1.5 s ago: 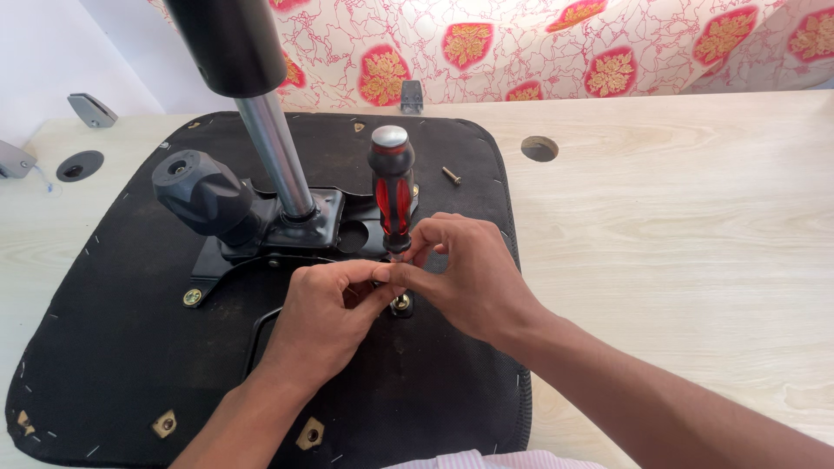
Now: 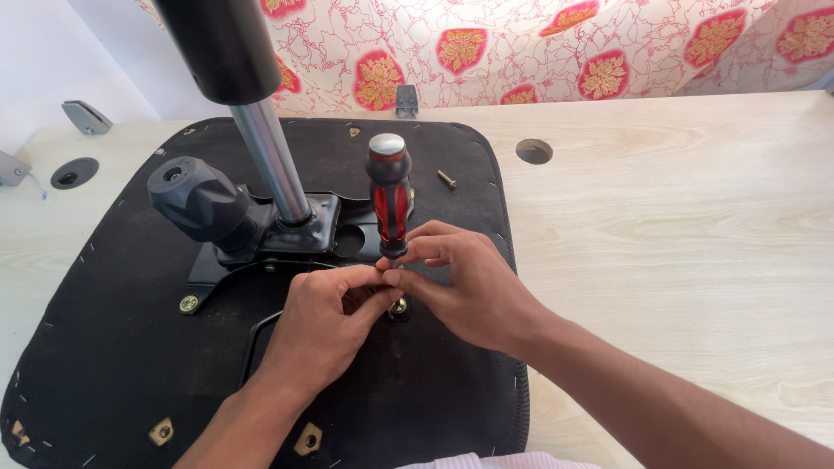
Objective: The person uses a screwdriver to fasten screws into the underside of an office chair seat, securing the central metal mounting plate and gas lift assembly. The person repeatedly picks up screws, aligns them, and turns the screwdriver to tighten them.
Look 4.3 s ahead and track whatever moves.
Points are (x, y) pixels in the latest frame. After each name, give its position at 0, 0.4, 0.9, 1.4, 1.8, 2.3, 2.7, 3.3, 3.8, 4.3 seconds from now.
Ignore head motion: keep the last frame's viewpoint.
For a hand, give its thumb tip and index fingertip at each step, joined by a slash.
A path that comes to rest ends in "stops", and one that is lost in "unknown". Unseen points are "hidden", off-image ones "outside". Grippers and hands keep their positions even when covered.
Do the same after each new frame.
left hand: (397, 293)/(403, 287) (398, 294)/(401, 293) (396, 293)/(401, 291) (397, 294)/(402, 289) (401, 299)/(402, 297) (396, 294)/(405, 279) (320, 256)/(343, 232) (304, 279)/(327, 266) (314, 280)/(333, 270) (321, 284)/(334, 273)
right hand: (384, 278)/(384, 276) (378, 282)/(389, 279) (379, 279)/(380, 264) (379, 282)/(390, 272) (381, 289)/(411, 288) (380, 224)/(364, 120) (372, 237)/(345, 140) (354, 244)/(353, 154) (372, 230)/(381, 140) (377, 233)/(348, 125)

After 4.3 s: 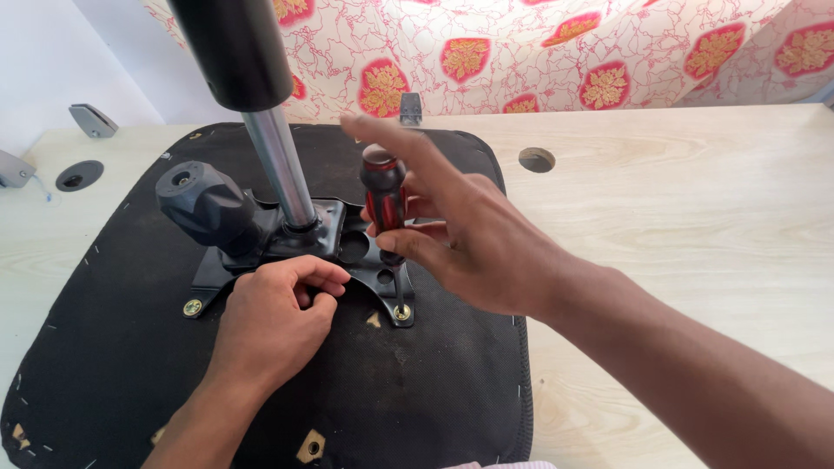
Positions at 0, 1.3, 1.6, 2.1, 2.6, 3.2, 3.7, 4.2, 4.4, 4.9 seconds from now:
red and black screwdriver: (390, 232) (482, 183) (467, 199) (466, 198) (471, 232) (438, 284) (405, 315) (404, 321) (399, 318) (387, 332)
black office chair seat with mounting plate and gas lift: (297, 276) (297, 276) (297, 276) (303, 269) (301, 260) (302, 247) (283, 252) stops
brass screw: (403, 313) (396, 260) stops
brass screw: (454, 187) (454, 187) hidden hidden hidden hidden (352, 343) (341, 350) (332, 347) (325, 376)
left hand: (330, 291)/(343, 281) (324, 282)/(314, 262) (307, 300)/(303, 272) (307, 302)/(311, 286) (308, 281)/(318, 258) (305, 251)/(318, 243) (258, 346)/(265, 334) (242, 364)/(249, 361) (229, 404)/(243, 400) (296, 402)/(294, 382)
right hand: (389, 242)/(364, 136) (460, 194)/(472, 192) (453, 207)/(453, 179) (454, 203)/(466, 204) (451, 236)/(466, 235) (410, 294)/(412, 291) (360, 340)/(371, 335) (347, 344)/(359, 346) (345, 347)/(353, 345) (334, 368)/(347, 369)

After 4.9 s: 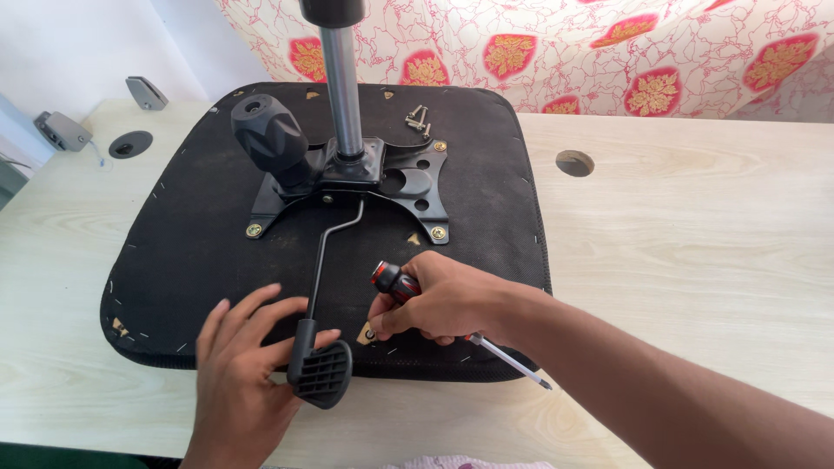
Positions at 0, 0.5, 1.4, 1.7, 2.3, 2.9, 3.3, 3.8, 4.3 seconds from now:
red and black screwdriver: (427, 302) (425, 306) (387, 219) (376, 215) (356, 221) (335, 233) (334, 238) (338, 229) (341, 233)
left hand: (333, 361)/(332, 343) (359, 350)/(354, 328) (377, 337)/(365, 325) (373, 339)/(366, 326) (373, 344)/(366, 326) (369, 348)/(358, 331) (370, 348)/(360, 330) stops
right hand: (375, 330)/(386, 333) (370, 332)/(378, 332) (355, 202)/(350, 141) (361, 203)/(366, 127) (349, 222)/(320, 101) (318, 256)/(300, 135) (316, 261)/(297, 148) (335, 240)/(293, 125) (331, 255)/(294, 144)

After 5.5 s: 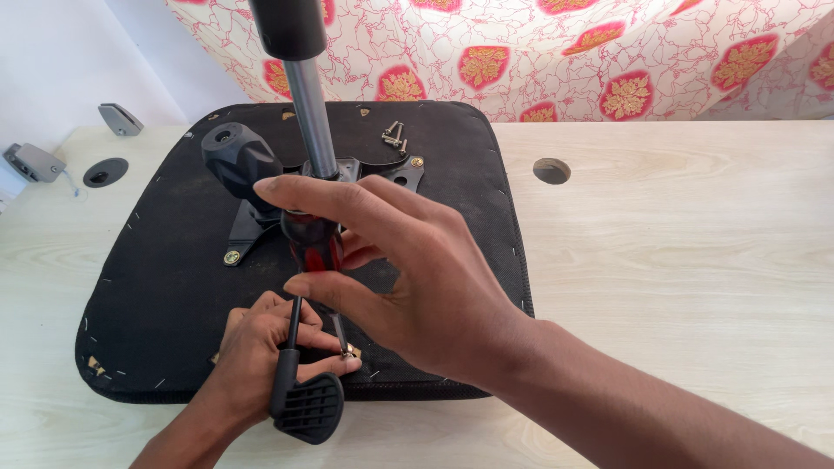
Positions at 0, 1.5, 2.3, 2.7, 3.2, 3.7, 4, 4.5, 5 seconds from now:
red and black screwdriver: (322, 266) (309, 274) (300, 278) (312, 272) (316, 274) (310, 272) (297, 282) (293, 307) (303, 294)
right hand: (306, 289)/(276, 182) (299, 293)/(254, 191) (292, 294)/(249, 195) (311, 290)/(254, 182) (306, 286)/(274, 174) (312, 278)/(265, 178) (304, 298)/(258, 198) (292, 318)/(258, 216) (293, 310)/(281, 203)

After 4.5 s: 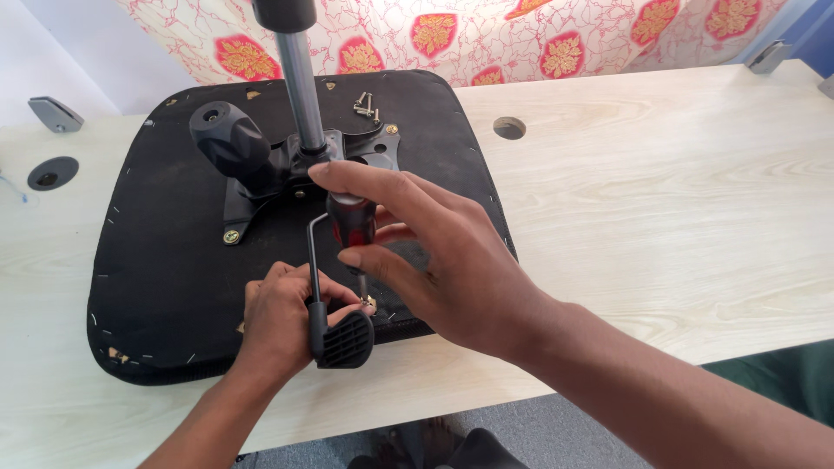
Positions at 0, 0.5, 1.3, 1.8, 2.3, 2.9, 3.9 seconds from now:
red and black screwdriver: (356, 241) (359, 232) (351, 227) (349, 219) (348, 224) (342, 220) (337, 223)
right hand: (351, 254)/(320, 162) (349, 249)/(333, 152) (337, 239)/(321, 147) (346, 223)/(317, 129) (328, 235)/(307, 140) (331, 215)/(308, 127) (339, 218)/(303, 137)

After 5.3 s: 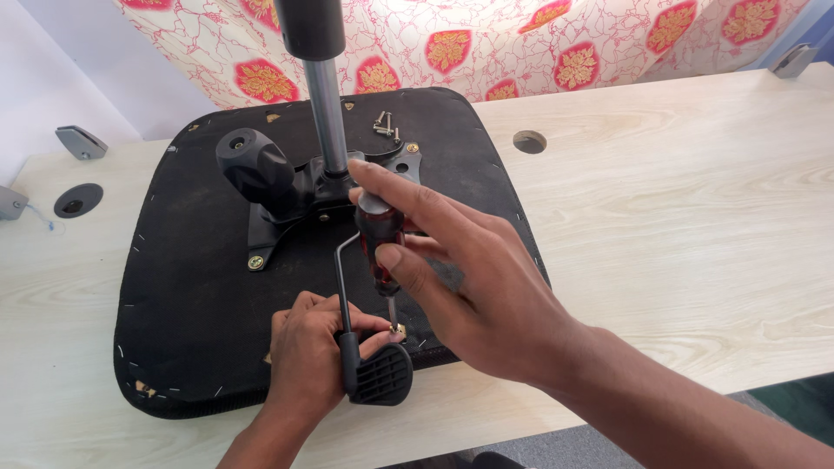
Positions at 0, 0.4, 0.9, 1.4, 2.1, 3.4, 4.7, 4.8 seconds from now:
right hand: (375, 254)/(354, 160) (380, 259)/(358, 175) (378, 275)/(373, 189) (370, 276)/(353, 186) (370, 268)/(351, 191) (379, 253)/(350, 173) (383, 247)/(365, 171) (373, 264)/(359, 189)

